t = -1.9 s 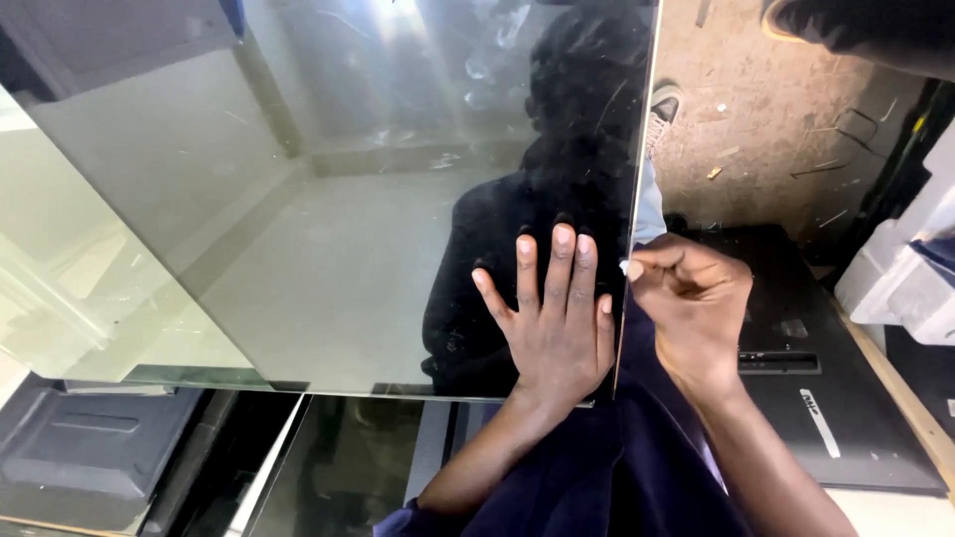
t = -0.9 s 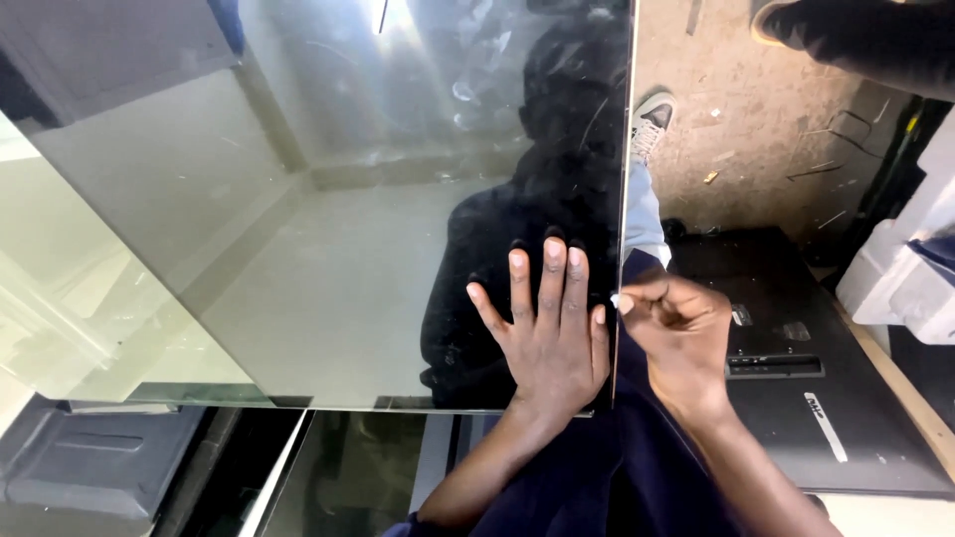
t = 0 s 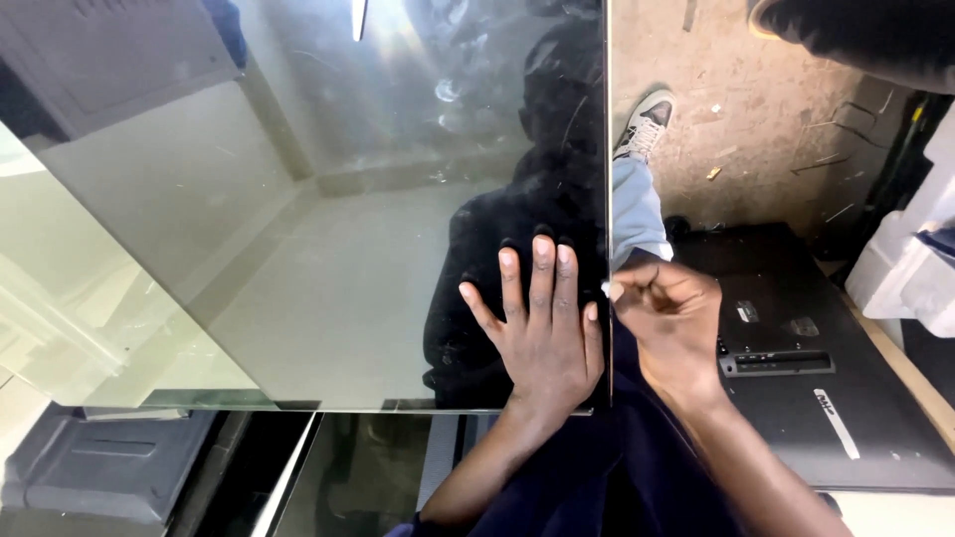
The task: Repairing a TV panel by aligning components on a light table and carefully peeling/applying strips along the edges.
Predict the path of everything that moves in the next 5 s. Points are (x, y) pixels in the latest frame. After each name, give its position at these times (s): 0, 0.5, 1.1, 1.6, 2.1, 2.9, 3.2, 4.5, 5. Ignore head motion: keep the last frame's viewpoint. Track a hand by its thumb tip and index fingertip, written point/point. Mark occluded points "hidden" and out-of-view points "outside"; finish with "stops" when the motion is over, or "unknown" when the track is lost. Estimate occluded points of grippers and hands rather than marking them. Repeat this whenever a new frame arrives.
small white cotton wad: (607, 288) (606, 293) (607, 299) (606, 298) (607, 276) (608, 279) (607, 285) hidden (627, 284)
left hand: (590, 302)/(571, 247) (590, 299)/(570, 247) (589, 300)/(569, 247) (590, 300)/(568, 246) (589, 302)/(570, 249) (589, 303)/(570, 248) (590, 301)/(571, 248) (590, 312)/(566, 253) (594, 333)/(569, 259)

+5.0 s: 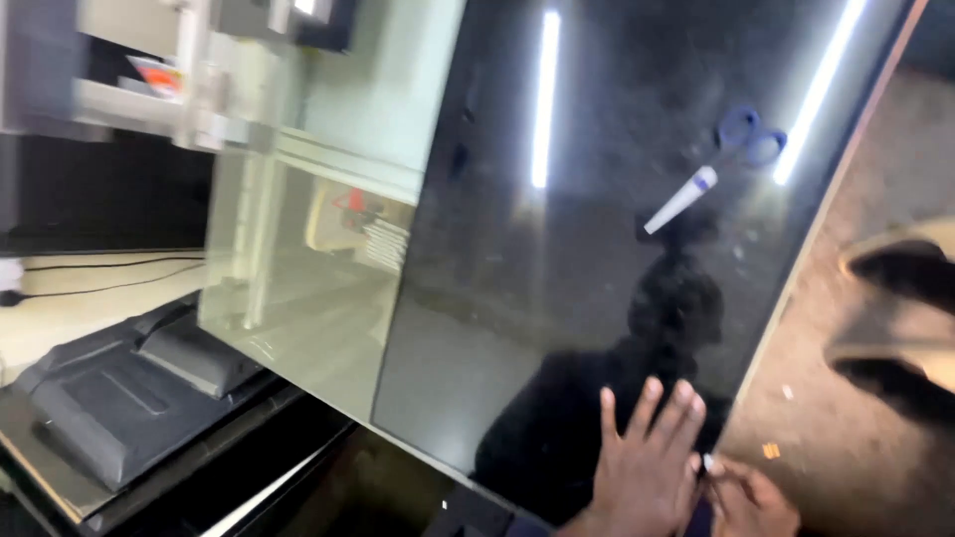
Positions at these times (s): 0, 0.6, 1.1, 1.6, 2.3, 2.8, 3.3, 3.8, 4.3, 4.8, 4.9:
small white cotton wad: (707, 462) (702, 462) (711, 435) (706, 446) (697, 470) (698, 470) (716, 467) (717, 458) (708, 460) hidden hidden
right hand: (711, 464)/(712, 460) (696, 459)/(705, 450) (708, 434)/(717, 425) (704, 445)/(712, 435) (693, 472)/(703, 463) (694, 476)/(705, 462) (717, 468)/(724, 462) (711, 465)/(720, 452) (706, 468)/(713, 455) (696, 468)/(704, 464) (701, 451)/(710, 448)

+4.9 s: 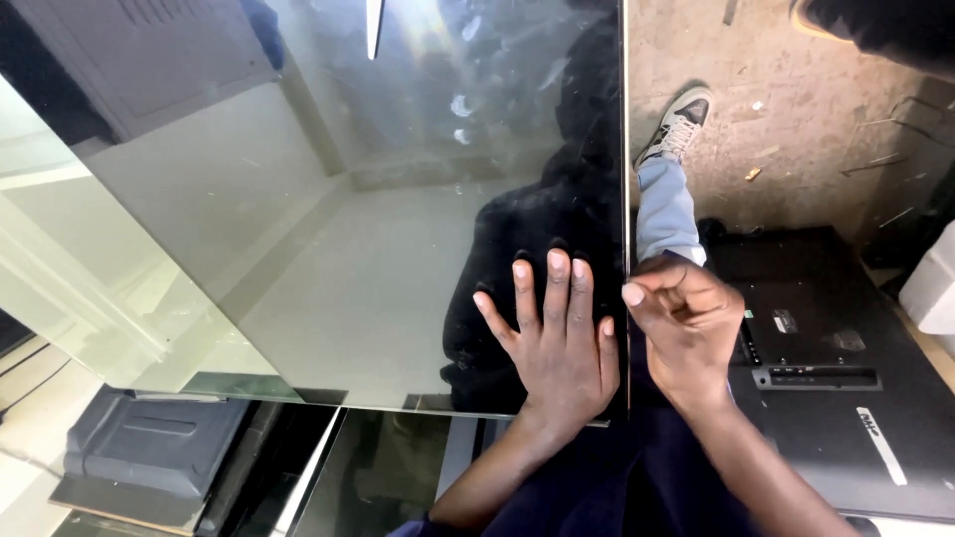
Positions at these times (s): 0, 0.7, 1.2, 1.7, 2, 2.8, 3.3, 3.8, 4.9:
right hand: (626, 296)/(635, 289) (622, 303)/(632, 297) (626, 293)/(636, 287) (622, 320)/(634, 315) (624, 317)/(635, 311) (625, 323)/(634, 320) (630, 308)/(636, 298) (626, 279)/(637, 271) outside

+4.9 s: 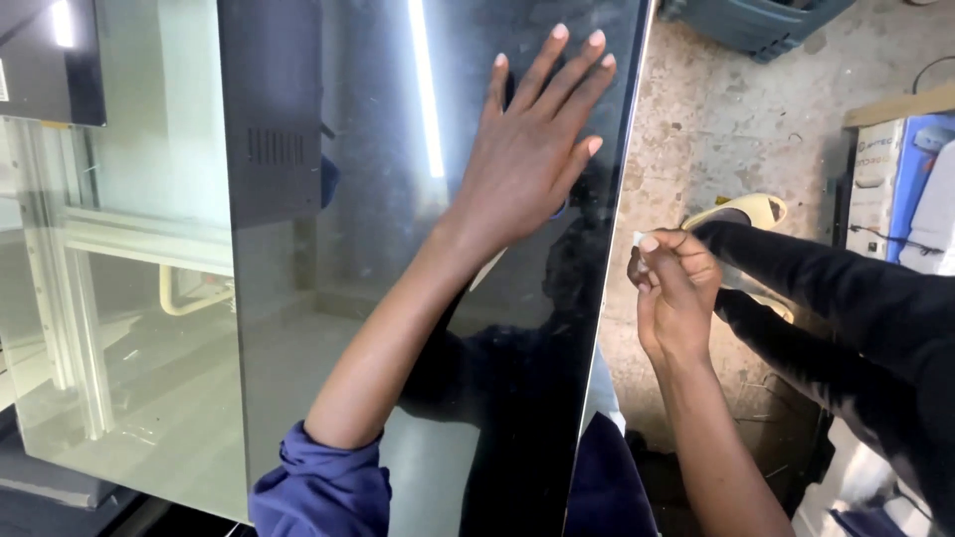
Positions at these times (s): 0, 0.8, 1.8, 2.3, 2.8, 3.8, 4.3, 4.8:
small white cotton wad: (639, 239) (640, 158) hidden hidden hidden hidden hidden hidden
left hand: (597, 134)/(610, 63) (625, 105)/(627, 23) (628, 95)/(627, 16) (629, 97)/(628, 19) (628, 93)/(627, 17) (630, 101)/(626, 24) (629, 98)/(627, 20) (628, 92)/(626, 14)
right hand: (646, 242)/(650, 247) (645, 157)/(647, 166) (627, 180)/(637, 184) (639, 131)/(652, 135) (631, 176)/(638, 179) (644, 123)/(653, 133) (637, 163)/(650, 165) (633, 163)/(640, 165)

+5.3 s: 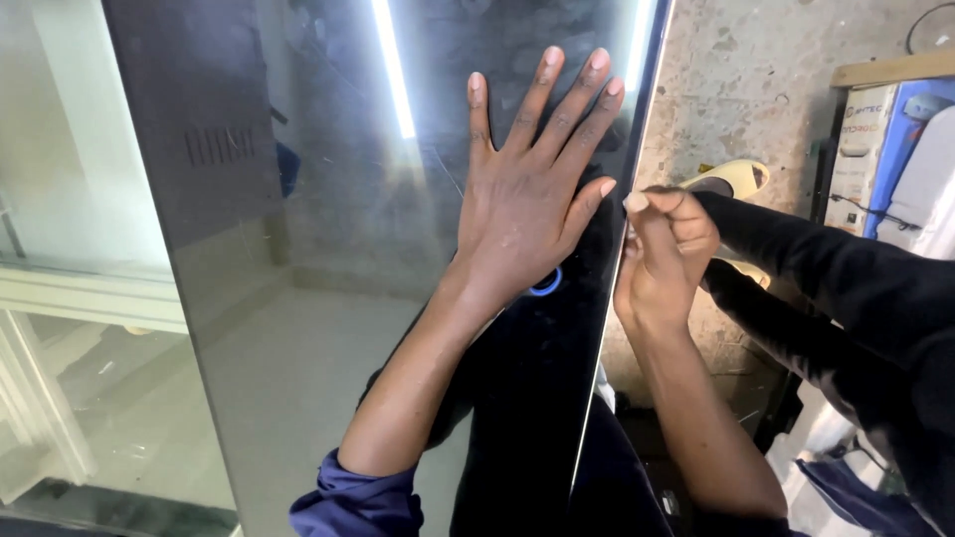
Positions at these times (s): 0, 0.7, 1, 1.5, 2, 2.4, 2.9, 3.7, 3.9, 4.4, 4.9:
right hand: (634, 193)/(643, 201) (624, 241)/(626, 244) (625, 236)/(626, 236) (637, 179)/(642, 188) (641, 221)/(648, 218) (638, 220)/(641, 208) (637, 222)/(639, 212) (633, 208)/(634, 211) (628, 210)/(635, 217) (624, 225)/(625, 235) (633, 193)/(637, 200)

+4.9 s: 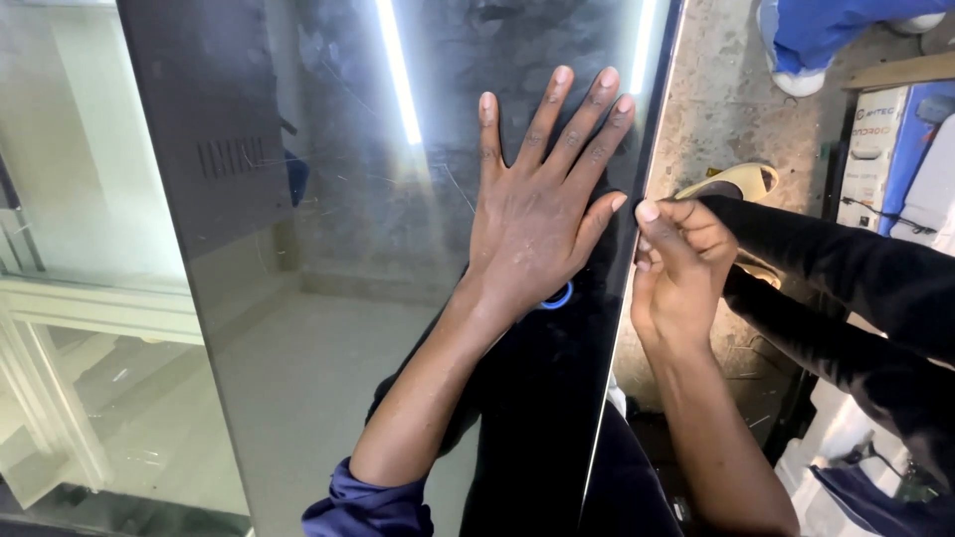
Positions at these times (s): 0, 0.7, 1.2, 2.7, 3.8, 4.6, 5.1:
right hand: (644, 208)/(648, 214) (637, 227)/(641, 247) (635, 232)/(640, 239) (640, 211)/(642, 229) (631, 255)/(629, 271) (649, 213)/(641, 210) (648, 242)/(659, 254)

